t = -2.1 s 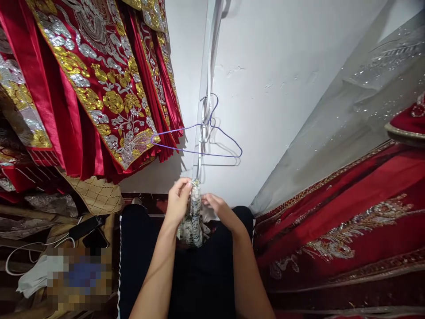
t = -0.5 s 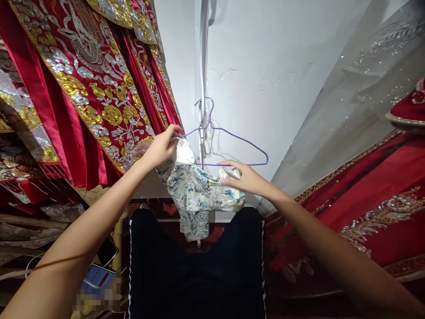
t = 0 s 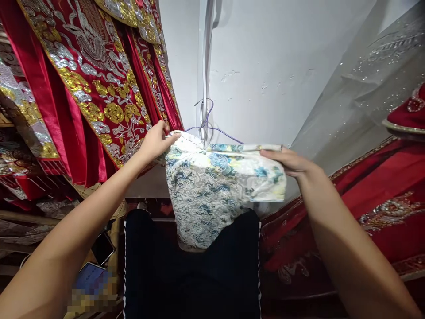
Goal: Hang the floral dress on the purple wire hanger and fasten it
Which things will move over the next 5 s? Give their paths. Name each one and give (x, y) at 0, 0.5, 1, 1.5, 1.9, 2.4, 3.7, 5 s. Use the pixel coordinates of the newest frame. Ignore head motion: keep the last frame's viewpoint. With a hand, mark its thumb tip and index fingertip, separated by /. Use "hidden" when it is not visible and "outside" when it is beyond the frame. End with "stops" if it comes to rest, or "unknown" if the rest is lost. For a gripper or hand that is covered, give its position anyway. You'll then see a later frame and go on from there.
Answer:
floral dress: (209, 191) (202, 189) (218, 179) (190, 222) (155, 212) (191, 188) (201, 182) (198, 189)
purple wire hanger: (207, 130) (202, 130) (223, 111) (175, 159) (153, 158) (190, 117) (198, 131) (198, 131)
left hand: (178, 136)/(172, 136) (178, 138)/(171, 147) (183, 124)/(185, 119) (185, 146)/(177, 161) (164, 151)/(166, 151) (152, 138)/(152, 136) (199, 210)/(198, 201) (204, 145)/(203, 149)

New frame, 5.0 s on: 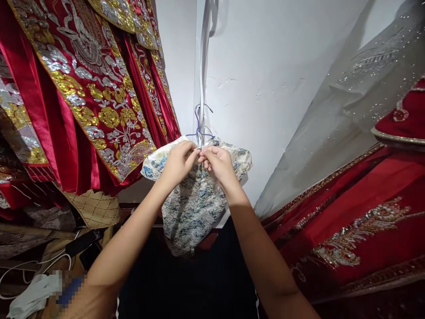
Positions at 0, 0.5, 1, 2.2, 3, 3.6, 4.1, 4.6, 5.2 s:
floral dress: (196, 195) (193, 186) (206, 222) (199, 205) (202, 188) (198, 193) (197, 207) (149, 236) (194, 194)
purple wire hanger: (199, 135) (199, 135) (199, 135) (199, 135) (194, 130) (188, 124) (180, 147) (165, 168) (210, 121)
left hand: (201, 151)/(201, 154) (143, 178)/(146, 184) (211, 186)/(212, 188) (162, 177)/(168, 175) (166, 140)/(168, 142) (184, 121)/(186, 124) (184, 112)/(177, 131) (179, 102)/(181, 136) (160, 154)/(167, 157)
right hand: (201, 149)/(200, 157) (200, 192)/(199, 201) (216, 185)/(200, 186) (225, 174)/(222, 175) (241, 146)/(231, 154) unknown

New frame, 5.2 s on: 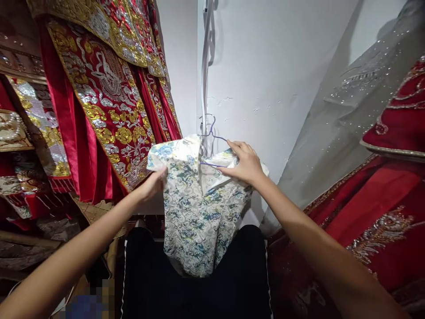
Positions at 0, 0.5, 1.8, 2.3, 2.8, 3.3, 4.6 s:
floral dress: (199, 204) (200, 202) (204, 197) (207, 205) (198, 196) (204, 243) (201, 216)
purple wire hanger: (211, 137) (208, 151) stops
left hand: (167, 166)/(173, 169) (184, 204)/(183, 200) (212, 233)/(210, 237) (211, 158)/(213, 159) unknown
right hand: (220, 169)/(225, 141) (219, 205)/(219, 205) (214, 157)/(211, 162) (211, 166)/(209, 172) (205, 203)/(202, 210) (215, 206)/(203, 213) (232, 184)/(226, 179)

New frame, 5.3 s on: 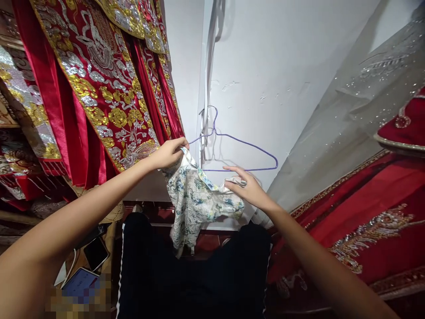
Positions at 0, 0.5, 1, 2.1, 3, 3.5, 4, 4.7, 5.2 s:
floral dress: (197, 199) (202, 195) (202, 194) (186, 239) (183, 205) (200, 193) (196, 189) (201, 198) (195, 187)
purple wire hanger: (214, 138) (203, 135) (204, 135) (170, 188) (173, 152) (196, 125) (197, 115) (201, 137) (198, 137)
left hand: (180, 153)/(190, 149) (177, 139)/(177, 143) (187, 140)/(188, 143) (198, 132)/(201, 164) (177, 109)/(174, 126) (168, 132)/(167, 131) (170, 116)/(169, 115) (178, 147)/(182, 146) (186, 176)/(185, 166)
right hand: (226, 185)/(225, 169) (252, 165)/(253, 170) (238, 145)/(219, 155) (177, 190)/(174, 165) (234, 149)/(231, 156) (263, 122)/(258, 135) (262, 114)/(255, 128) (211, 164)/(221, 149) (195, 181)/(197, 192)

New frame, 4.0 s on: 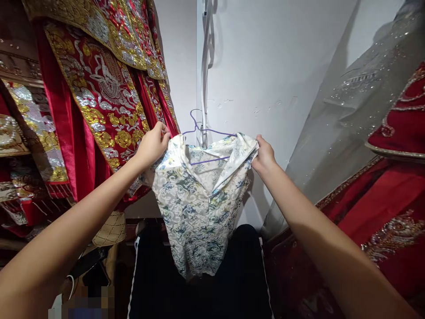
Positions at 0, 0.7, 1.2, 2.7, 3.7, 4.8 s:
floral dress: (201, 204) (205, 213) (199, 202) (201, 202) (202, 203) (211, 202)
purple wire hanger: (197, 133) (203, 153) (199, 154) stops
left hand: (172, 135)/(170, 134) (180, 162)/(183, 161) (189, 190)/(188, 181) (203, 237)/(206, 240) (198, 177)/(195, 165) unknown
right hand: (257, 128)/(252, 140) (213, 177)/(222, 162) (198, 195)/(200, 206) (202, 161)/(202, 167) (208, 168)/(207, 175) (207, 208)/(206, 217)

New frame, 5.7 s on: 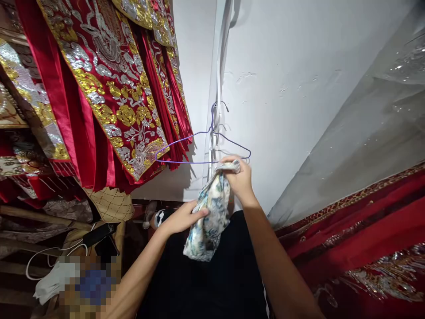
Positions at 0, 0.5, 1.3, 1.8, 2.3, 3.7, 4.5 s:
floral dress: (209, 217) (204, 204) (213, 206) (228, 199) (221, 196) (221, 193) (205, 191)
purple wire hanger: (210, 137) (210, 137) (222, 137) (215, 135) (212, 135) (241, 121) (220, 135)
left hand: (203, 206)/(206, 207) (177, 187)/(172, 192) (187, 153)/(195, 146) (183, 147)/(188, 142) (184, 146)/(184, 146) (180, 164)/(193, 167) (193, 206)/(187, 196)
right hand: (222, 171)/(219, 166) (236, 171)/(231, 171) (251, 176)/(249, 155) (276, 161)/(272, 160) (278, 163)/(254, 158) (248, 153)/(266, 129) (207, 211)/(206, 221)

